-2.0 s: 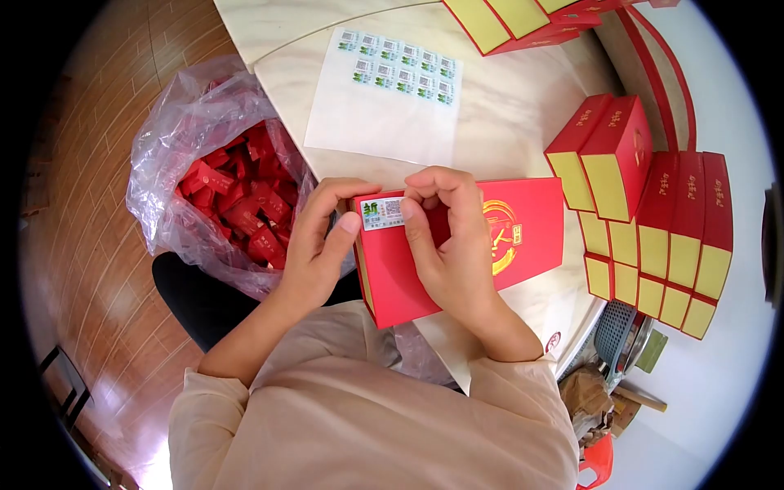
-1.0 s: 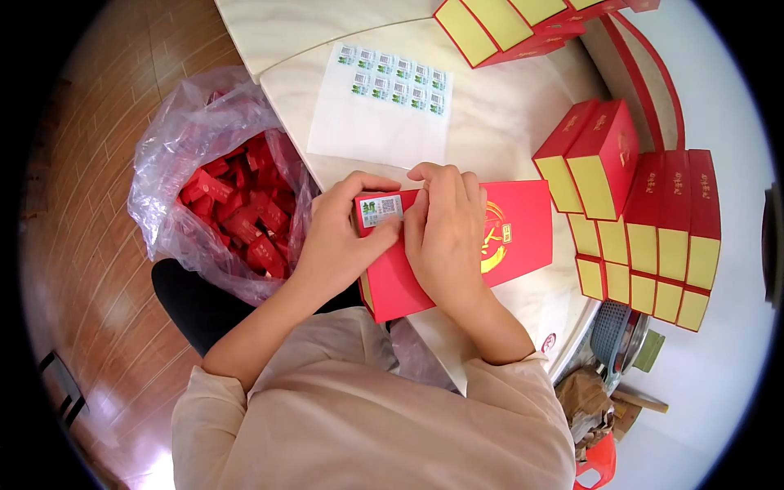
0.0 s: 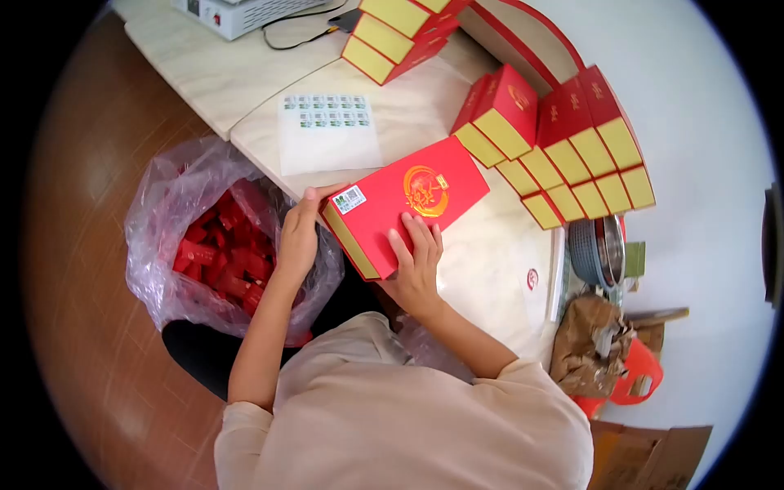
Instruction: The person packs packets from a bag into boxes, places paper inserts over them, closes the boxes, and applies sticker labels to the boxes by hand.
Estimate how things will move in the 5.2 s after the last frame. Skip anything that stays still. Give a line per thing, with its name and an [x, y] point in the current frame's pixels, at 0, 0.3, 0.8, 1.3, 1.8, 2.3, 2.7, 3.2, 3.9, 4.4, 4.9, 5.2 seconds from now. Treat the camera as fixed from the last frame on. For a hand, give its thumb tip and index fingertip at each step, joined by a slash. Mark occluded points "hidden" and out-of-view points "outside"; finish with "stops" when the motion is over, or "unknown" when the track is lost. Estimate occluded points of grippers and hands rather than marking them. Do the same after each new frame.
red gift box with gold ends: [404, 206] [490, 159] [448, 192] [454, 195] [453, 195] [453, 194] [451, 189] [450, 188] [451, 189] [447, 183] [447, 174] [445, 173]
green and white sticker label: hidden hidden hidden hidden hidden hidden hidden hidden [568, 275] [409, 251] [431, 205] [429, 210]
left hand: [311, 188]/[342, 188] [315, 186]/[352, 156] [398, 234]/[398, 193] [400, 234]/[397, 192] [401, 234]/[396, 191] [400, 235]/[396, 191] [397, 235]/[394, 191] [398, 236]/[394, 193] [397, 231]/[395, 198] [385, 233]/[392, 231] [392, 219]/[398, 205] [397, 224]/[405, 213]
right hand: [374, 269]/[396, 231] [517, 199]/[552, 188] [546, 246]/[551, 243] [552, 295]/[563, 299] [558, 297]/[559, 298] [556, 294]/[560, 298] [556, 294]/[559, 297] [568, 298]/[567, 300] [574, 267]/[574, 266] [404, 251]/[413, 226] [437, 195]/[439, 196] [434, 195]/[436, 198]

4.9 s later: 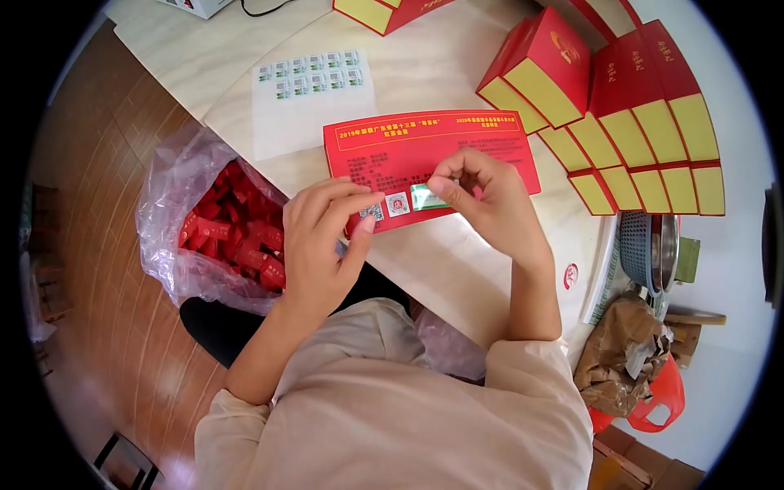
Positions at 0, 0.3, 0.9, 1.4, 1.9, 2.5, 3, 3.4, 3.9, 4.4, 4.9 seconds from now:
red gift box with gold ends: [429, 165] [434, 159] [436, 155] [439, 157] [436, 158] [426, 169] [453, 230] hidden hidden hidden hidden
green and white sticker label: [429, 196] [430, 200] [427, 201] [426, 201] [430, 198] [430, 198] [456, 257] [677, 200] hidden hidden hidden
left hand: [364, 221]/[372, 203] [380, 223]/[389, 209] [381, 220]/[389, 207] [377, 221]/[395, 203] [405, 234]/[415, 184] [411, 241]/[427, 203] [356, 237]/[332, 188] [345, 322]/[212, 130] [378, 214]/[378, 176] [376, 214]/[382, 178] [380, 210]/[386, 173]
right hand: [431, 185]/[437, 185] [431, 184]/[436, 186] [429, 184]/[436, 186] [429, 189]/[437, 187] [481, 142]/[498, 146] [558, 178]/[556, 168] [559, 221]/[563, 195] [586, 224]/[650, 117] unknown

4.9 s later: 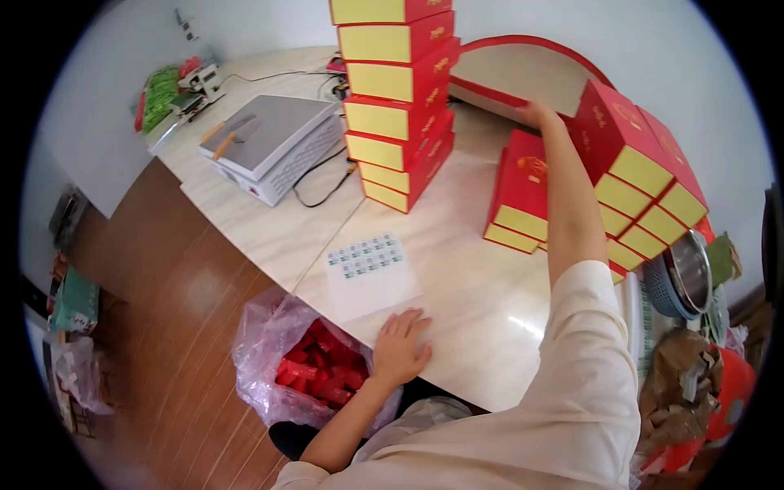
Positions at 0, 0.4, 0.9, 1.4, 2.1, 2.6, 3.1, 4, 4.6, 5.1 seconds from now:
red gift box with gold ends: [524, 184] [524, 201] [522, 297] [522, 303] [483, 355] [459, 307] [437, 323] stops
clear plastic bag of red packets: [306, 364] [306, 364] [306, 364] [306, 364] [306, 364] [306, 364] [315, 370] [328, 364] [314, 363] [313, 371]
left hand: [428, 344]/[427, 320] [431, 346]/[429, 321] [423, 339]/[414, 313] [430, 338]/[422, 316] [405, 361]/[433, 366] [425, 298]/[419, 266] [338, 391]/[337, 382] [323, 419]/[309, 423] [247, 414]/[250, 406] [244, 415]/[248, 408]
right hand: [513, 105]/[527, 99] [499, 152]/[522, 144] [468, 276]/[466, 241] [570, 279]/[578, 262] [553, 302]/[539, 291] [531, 301]/[526, 279] [409, 404]/[399, 398] [339, 362]/[349, 326] [354, 323]/[361, 301] [358, 342]/[367, 328]

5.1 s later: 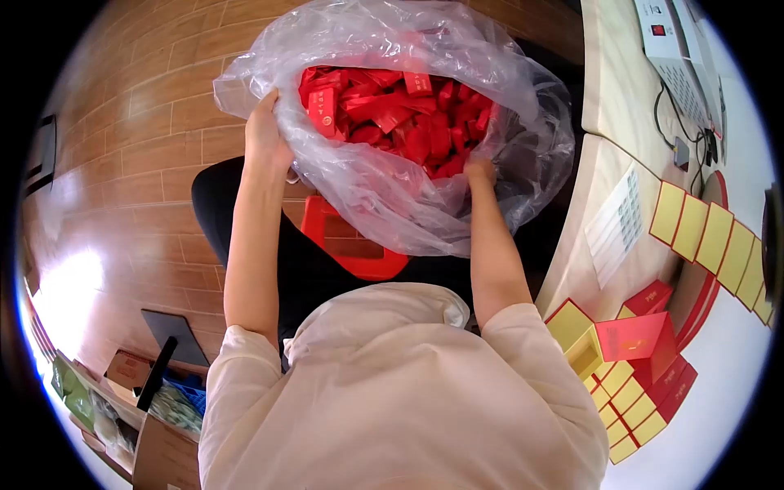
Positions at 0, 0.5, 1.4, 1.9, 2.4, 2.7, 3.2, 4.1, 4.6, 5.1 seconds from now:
clear plastic bag of red packets: [402, 125] [375, 151] [398, 150] stops
bunch of red packets: hidden hidden hidden hidden [386, 207] [369, 210] [319, 195] [325, 211] [335, 206] [321, 203]
left hand: [276, 89]/[291, 82] [221, 122]/[238, 110] [355, 206]/[354, 182] [358, 229]/[352, 226] [363, 183]/[400, 186] [357, 194]/[365, 170] [340, 198]/[330, 174] [339, 201]/[320, 185] [344, 201]/[315, 177] [325, 197]/[306, 178]
right hand: [462, 160]/[479, 162] [440, 216]/[436, 239] [404, 203]/[414, 179] [403, 165]/[420, 154] [404, 224]/[408, 196] [390, 235]/[391, 221] [436, 209]/[440, 195] [387, 155]/[386, 161] [354, 212]/[359, 210] [386, 177]/[379, 176]

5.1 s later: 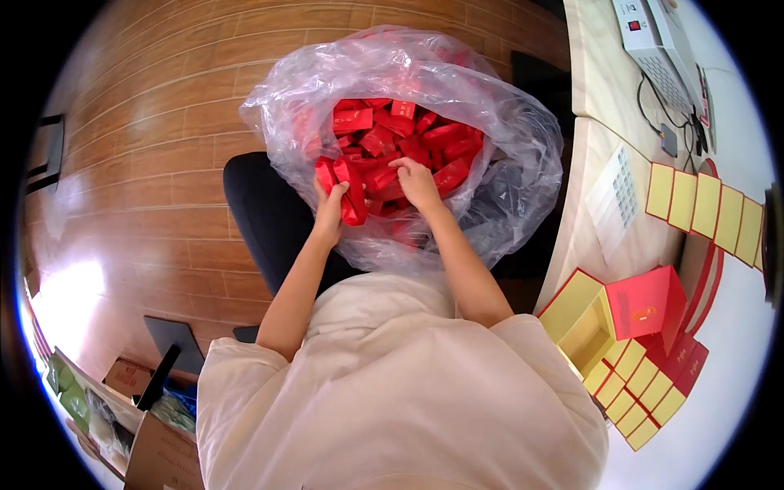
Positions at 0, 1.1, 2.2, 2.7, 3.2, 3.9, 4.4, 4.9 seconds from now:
bunch of red packets: [342, 187] [445, 295] [586, 338] [594, 318] [590, 315] [595, 309] stops
left hand: [344, 183]/[326, 169] [454, 293]/[448, 241] [617, 317]/[612, 304] [623, 310]/[624, 292] [620, 305]/[627, 293] [468, 229]/[471, 217] [411, 233]/[407, 226] [360, 182]/[369, 188]
right hand: [400, 168]/[393, 168] [475, 291]/[471, 255] [617, 320]/[610, 304] [625, 308]/[619, 297] [617, 304]/[619, 299] [608, 343]/[592, 343] [393, 181]/[396, 152] [392, 176]/[391, 166]

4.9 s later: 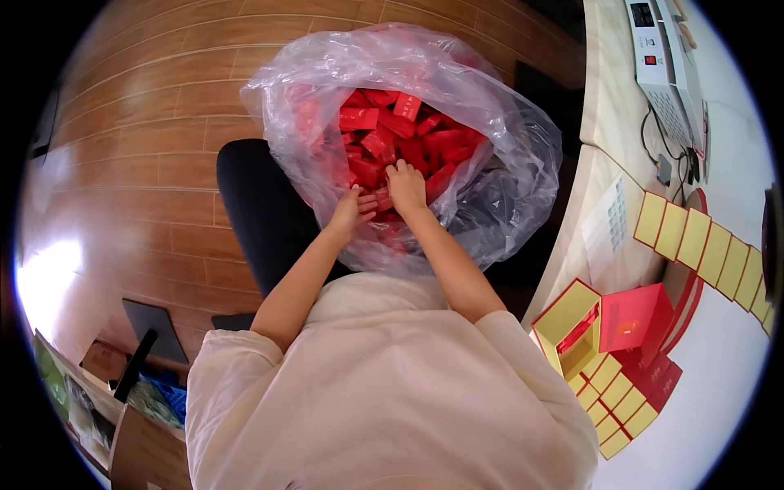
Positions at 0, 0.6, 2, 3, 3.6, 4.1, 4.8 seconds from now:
bunch of red packets: hidden [368, 179] [355, 175] [369, 181] [369, 179] [380, 195] [423, 291]
left hand: [358, 182]/[365, 188] [383, 190]/[370, 169] [370, 169]/[358, 169] [382, 171]/[360, 166] [382, 172]/[357, 166] [386, 184]/[374, 166] [435, 293]/[426, 243]
right hand: [390, 179]/[390, 169] [431, 172]/[449, 153] [398, 173]/[390, 175] [400, 174]/[393, 164] [404, 193]/[406, 162] [390, 190]/[390, 187] [445, 281]/[446, 244]

